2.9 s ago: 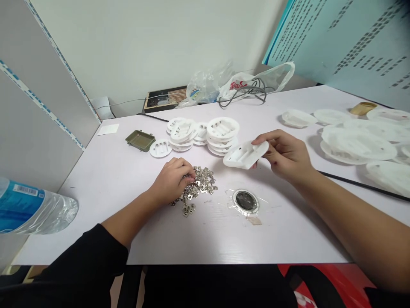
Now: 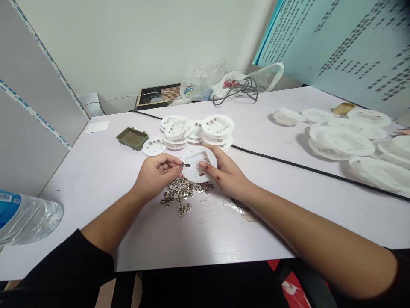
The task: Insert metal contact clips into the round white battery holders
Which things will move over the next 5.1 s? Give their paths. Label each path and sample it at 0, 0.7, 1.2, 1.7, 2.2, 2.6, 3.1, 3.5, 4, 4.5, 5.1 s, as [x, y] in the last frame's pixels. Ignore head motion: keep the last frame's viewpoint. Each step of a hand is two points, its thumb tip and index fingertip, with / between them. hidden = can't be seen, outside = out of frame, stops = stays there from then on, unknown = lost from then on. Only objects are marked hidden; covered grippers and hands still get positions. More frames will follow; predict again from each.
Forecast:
left hand: [182, 170]/[180, 167] [185, 173]/[184, 173] [189, 172]/[187, 172] [185, 169]/[179, 170] [185, 173]/[178, 174] [184, 172]/[177, 175] [183, 174]/[175, 179] stops
right hand: [198, 162]/[194, 148] [193, 172]/[192, 176] [190, 173]/[189, 176] [192, 178]/[196, 141] [191, 187]/[194, 143] [192, 188]/[194, 145] [192, 192]/[195, 142] [191, 192]/[195, 143] [192, 193]/[196, 142] [193, 194]/[198, 140] [192, 196]/[196, 147]

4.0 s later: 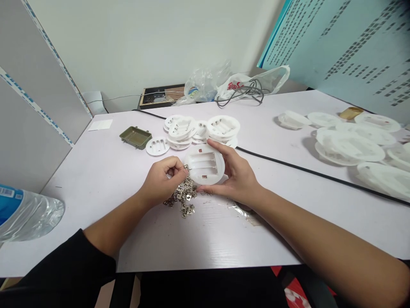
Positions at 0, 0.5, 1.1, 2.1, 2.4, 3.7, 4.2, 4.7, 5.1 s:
round white battery holder: [206, 165] [207, 165] [206, 168] [210, 174] [215, 189] [208, 178] [209, 178] [203, 175] [206, 168]
small metal contact clip: [186, 168] [187, 167] [188, 169] [187, 169] [190, 172] [191, 172] [195, 175] [191, 174] [195, 170]
left hand: [187, 171]/[179, 178] [188, 173]/[179, 179] [188, 173]/[180, 180] [187, 171]/[182, 179] [192, 178]/[184, 184] [189, 176]/[186, 182] [198, 178]/[186, 177] [194, 176]/[190, 164] [192, 170]/[190, 161]
right hand: [196, 193]/[202, 141] [198, 194]/[204, 139] [196, 196]/[202, 145] [213, 171]/[192, 149] [211, 160]/[187, 168] [207, 160]/[192, 169] [212, 156]/[191, 170] [202, 198]/[190, 164] [195, 198]/[200, 143]

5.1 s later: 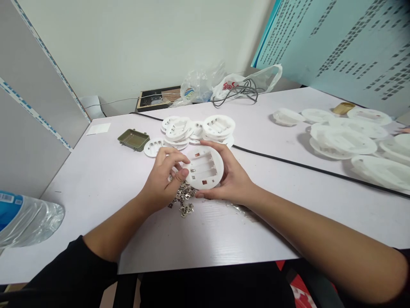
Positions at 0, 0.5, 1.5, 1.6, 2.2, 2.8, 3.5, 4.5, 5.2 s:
round white battery holder: [203, 168] [203, 172] [196, 165] [197, 165] [204, 151] [203, 150] [202, 152] [200, 157] [195, 169]
small metal contact clip: [192, 170] hidden hidden hidden [194, 153] [193, 152] [193, 153] [189, 159] [184, 173]
left hand: [189, 170]/[187, 161] [187, 177]/[194, 178] [187, 174]/[184, 178] [187, 174]/[187, 173] [178, 169]/[185, 173] [179, 178]/[190, 182] [184, 183]/[187, 183] [179, 176]/[181, 183] [174, 160]/[179, 161]
right hand: [193, 197]/[196, 143] [202, 204]/[198, 153] [194, 172]/[206, 176] [199, 170]/[202, 173] [205, 163]/[207, 143] [205, 162]/[206, 143] [205, 164]/[204, 144] [207, 171]/[200, 150] [201, 182]/[194, 157]

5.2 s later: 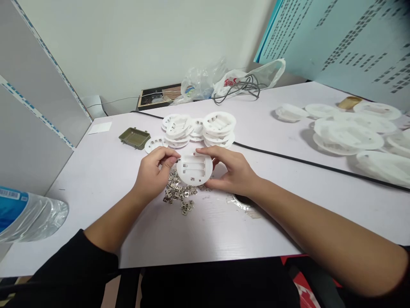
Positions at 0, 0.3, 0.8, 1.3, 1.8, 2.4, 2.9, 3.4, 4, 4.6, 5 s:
round white battery holder: [195, 166] [194, 170] [192, 174] [192, 174] [193, 173] [194, 170] [193, 176] [195, 175] [194, 182] [194, 188] [194, 186]
small metal contact clip: [184, 169] [187, 173] [187, 176] [187, 177] [187, 177] [188, 175] [189, 178] [188, 178] [189, 185] [194, 190] [192, 189]
small metal contact clip: [177, 160] [178, 164] [182, 165] [183, 165] [183, 166] [183, 163] [185, 168] [185, 167] [185, 174] [187, 182] [188, 180]
left hand: [174, 157]/[179, 158] [174, 162]/[179, 155] [181, 163]/[177, 155] [182, 163]/[177, 155] [184, 163]/[180, 162] [187, 163]/[182, 167] [187, 168]/[179, 173] [189, 169]/[181, 166] [185, 176]/[181, 176] [185, 184]/[181, 185] [187, 181]/[178, 184]
right hand: [201, 178]/[194, 154] [199, 181]/[192, 162] [200, 182]/[188, 171] [201, 182]/[190, 167] [201, 182]/[190, 164] [203, 179]/[191, 160] [200, 185]/[186, 171] [202, 186]/[192, 162] [201, 193]/[188, 172] [205, 199]/[189, 178] [206, 197]/[189, 172]

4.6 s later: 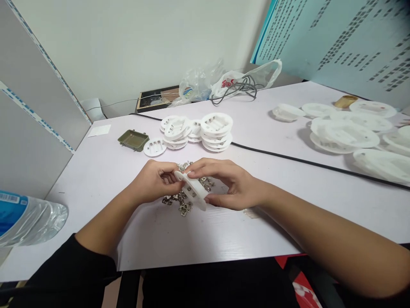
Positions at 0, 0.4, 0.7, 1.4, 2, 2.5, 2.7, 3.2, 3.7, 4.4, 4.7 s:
round white battery holder: [192, 189] [190, 188] [193, 176] [194, 170] [195, 162] [193, 164] [192, 163] [194, 164] [216, 165] [243, 151] [243, 151]
small metal contact clip: [192, 192] [189, 190] [189, 178] hidden hidden hidden hidden hidden hidden hidden hidden
small metal contact clip: [185, 183] [186, 182] [186, 170] hidden hidden hidden hidden hidden hidden hidden hidden
left hand: [183, 185]/[179, 187] [185, 183]/[176, 186] [175, 164]/[183, 156] [179, 170]/[185, 174] [191, 176]/[185, 177] [191, 184]/[181, 182] [187, 181]/[180, 181] [181, 169]/[185, 159] [175, 164]/[178, 152] [174, 165]/[181, 149] [174, 165]/[181, 150]
right hand: [202, 200]/[185, 180] [203, 198]/[186, 173] [204, 190]/[195, 157] [196, 180]/[194, 161] [193, 175]/[199, 167] [191, 174]/[206, 172] [190, 174]/[210, 173] [195, 170]/[198, 166] [230, 169]/[220, 162] [271, 134]/[268, 127] unknown

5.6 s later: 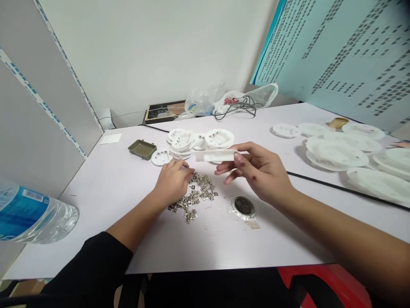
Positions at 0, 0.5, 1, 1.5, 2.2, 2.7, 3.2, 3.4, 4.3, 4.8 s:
round white battery holder: [215, 155] [219, 161] [220, 161] [220, 164] [215, 165] [214, 165] [210, 166] [210, 166] stops
small metal contact clip: hidden hidden hidden [189, 174] [194, 180] [194, 179] [192, 179] [191, 179] [193, 182] [194, 182]
left hand: [189, 174]/[195, 172] [191, 175]/[196, 177] [189, 178]/[193, 179] [189, 171]/[191, 173] [194, 177]/[196, 178] [195, 178]/[194, 174] [194, 177]/[191, 173] [194, 176]/[189, 173] [194, 179]/[189, 178] [195, 180]/[193, 181]
right hand: [233, 155]/[227, 156] [225, 162]/[224, 161] [224, 165]/[223, 159] [221, 165]/[221, 155] [217, 170]/[216, 160] [215, 175]/[215, 160] [214, 178]/[214, 161] [214, 179]/[213, 161] [214, 181]/[213, 162] [212, 183]/[210, 163]

